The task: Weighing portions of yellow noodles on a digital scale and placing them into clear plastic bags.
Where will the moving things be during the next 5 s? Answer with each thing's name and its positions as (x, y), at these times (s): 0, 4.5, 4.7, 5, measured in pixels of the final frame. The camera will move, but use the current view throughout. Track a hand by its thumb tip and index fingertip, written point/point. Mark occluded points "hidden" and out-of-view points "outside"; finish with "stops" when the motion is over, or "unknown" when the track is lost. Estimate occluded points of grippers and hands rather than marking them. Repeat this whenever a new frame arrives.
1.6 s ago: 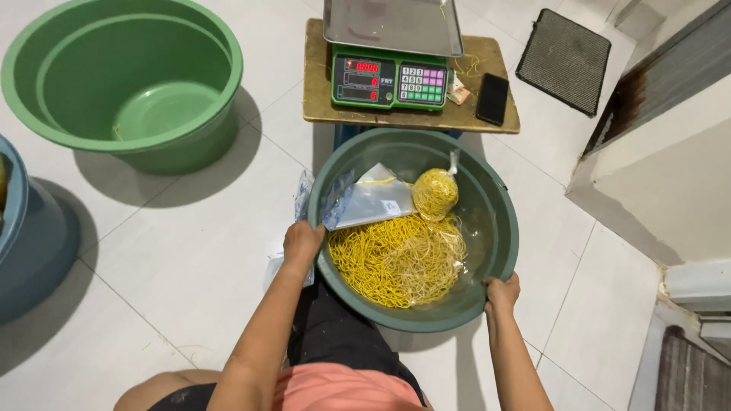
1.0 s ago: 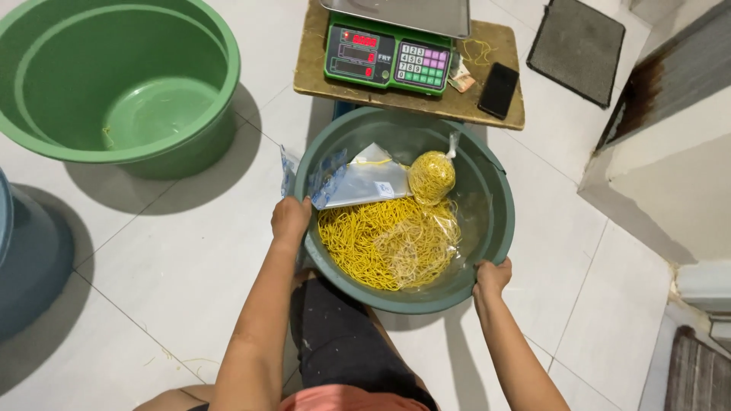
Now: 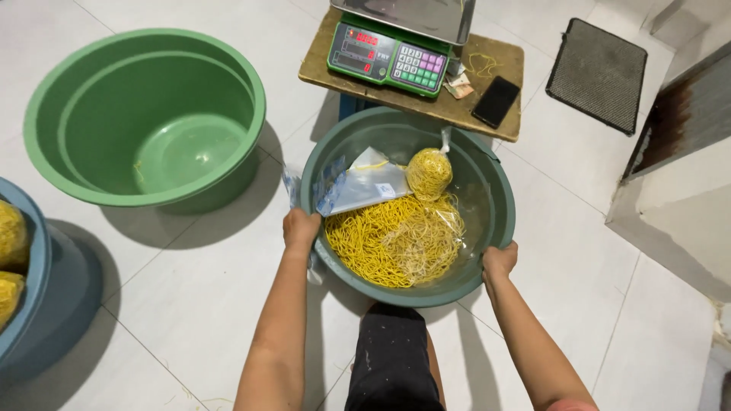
dark green plastic basin of loose noodles: (407, 207) hidden (194, 196) (200, 185)
brown wooden board: (411, 71) (443, 121) (438, 110) (426, 82)
green digital scale with steel tray: (396, 40) (429, 92) (423, 82) (415, 57)
blue-patterned plastic packet: (294, 194) hidden (52, 236) (64, 210)
right hand: (487, 253)/(505, 240) (516, 181)/(506, 182) (506, 172)/(499, 170) (416, 145)/(414, 146)

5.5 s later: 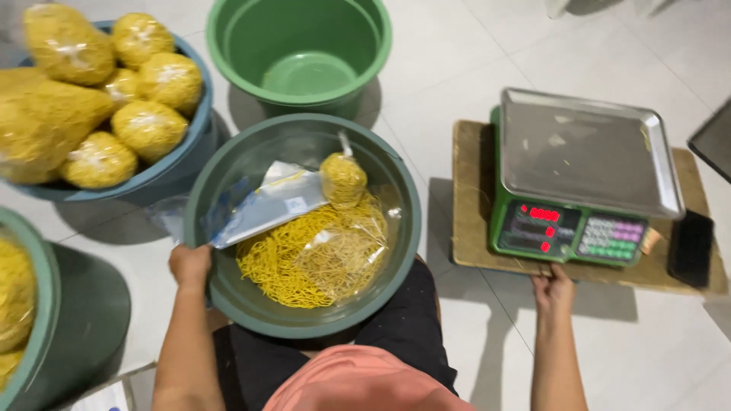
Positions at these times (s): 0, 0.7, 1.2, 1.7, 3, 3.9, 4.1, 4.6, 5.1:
dark green plastic basin of loose noodles: (302, 226) (298, 230) (299, 230) (274, 238) (306, 227) stops
brown wooden board: (583, 208) (564, 210) (496, 237) stops
green digital scale with steel tray: (580, 177) (570, 187) (519, 207) stops
flat stack of clear plastic bags: (268, 207) (268, 207) (268, 207) (268, 207) (257, 252) outside outside outside outside
empty clear plastic bag: (346, 253) (346, 253) (346, 253) (346, 253) (346, 253) (341, 242) (339, 243) (313, 280) (299, 272)
blue-patterned plastic packet: (169, 217) (148, 237) (77, 293) (160, 361) (197, 355) stops
left hand: (206, 247)/(195, 252) (178, 245)/(186, 274) (102, 342)/(101, 320) (176, 392)/(187, 372) (183, 295)/(199, 280) outside outside (175, 344)/(165, 322) (290, 302)/(283, 302)
right hand: (555, 263)/(552, 260) (560, 278)/(551, 286) (411, 294)/(411, 296) (301, 357)/(296, 348) (288, 260)/(298, 252) (302, 284)/(301, 243) (307, 267)/(303, 245) (276, 274)/(273, 271) (322, 258)/(316, 245)

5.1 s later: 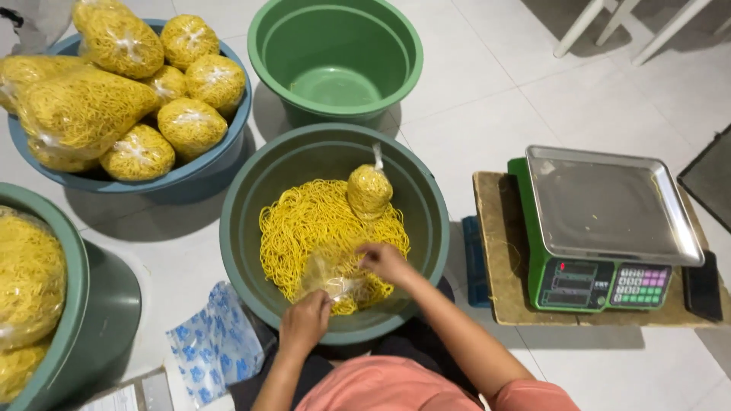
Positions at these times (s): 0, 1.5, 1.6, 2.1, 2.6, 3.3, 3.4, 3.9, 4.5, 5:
small tied bag of yellow noodles: (369, 191) outside outside outside outside hidden hidden hidden hidden hidden
empty clear plastic bag: (337, 276) (263, 318) (257, 323) (276, 300) (320, 326) (475, 341) (474, 336) (407, 301) (440, 269) (472, 276)
left hand: (328, 304)/(321, 304) (318, 302)/(313, 303) (316, 302)/(311, 305) (320, 297)/(317, 298) (315, 301)/(316, 293) (355, 291)/(360, 285) (327, 283)/(331, 281) (300, 269)/(268, 245) (408, 327)/(403, 327) (344, 285)/(338, 287)
right hand: (363, 265)/(357, 252) outside outside (265, 247)/(246, 233) (348, 298)/(343, 296) (405, 296)/(401, 291) (411, 287)/(409, 284) (414, 288)/(407, 268) (393, 295)/(393, 276) (432, 302)/(421, 272)

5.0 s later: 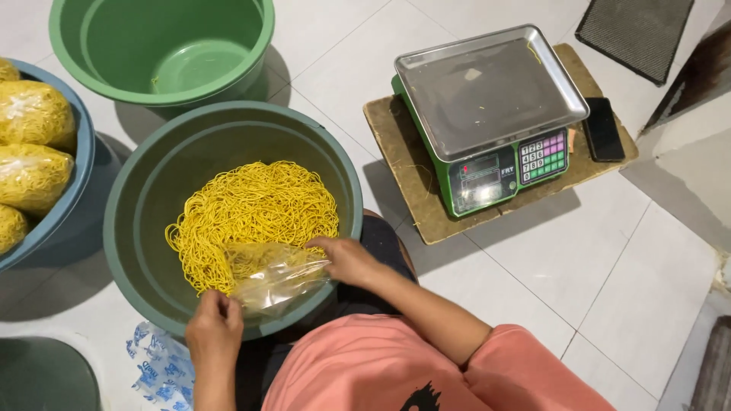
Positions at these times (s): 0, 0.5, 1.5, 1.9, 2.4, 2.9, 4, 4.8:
brown wooden board: (497, 143) (497, 143) (480, 146) (481, 147) (475, 130) (467, 129) (484, 154) (484, 154)
green digital scale with steel tray: (491, 120) (491, 120) (477, 123) (471, 116) (463, 96) (452, 93) (468, 109) (468, 109)
empty clear plastic bag: (272, 277) (276, 282) (259, 294) (264, 300) (268, 304) (266, 296) (254, 264) (256, 262)
left hand: (231, 302)/(224, 309) (255, 297)/(256, 290) (233, 312)/(234, 305) (239, 320)/(239, 312) (243, 327)/(243, 317) (242, 318)/(241, 307) (240, 281)/(242, 276) (303, 315)/(299, 309)
right hand: (333, 269)/(310, 246) (323, 257)/(314, 236) (533, 191)/(518, 189) (509, 200)/(493, 191) (487, 184)/(480, 183) (514, 184)/(513, 183) (273, 291)/(258, 288) (194, 237)/(223, 195)

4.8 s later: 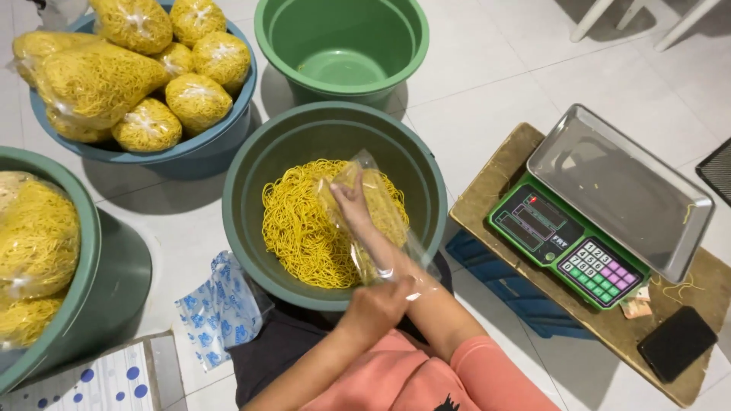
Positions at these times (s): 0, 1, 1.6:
empty clear plastic bag: (375, 228) (331, 211) (260, 170)
left hand: (402, 289)/(404, 281) (311, 246)/(320, 236) (219, 202)/(226, 195)
right hand: (332, 185)/(364, 167) (326, 253)/(321, 235) (347, 202)/(349, 182)

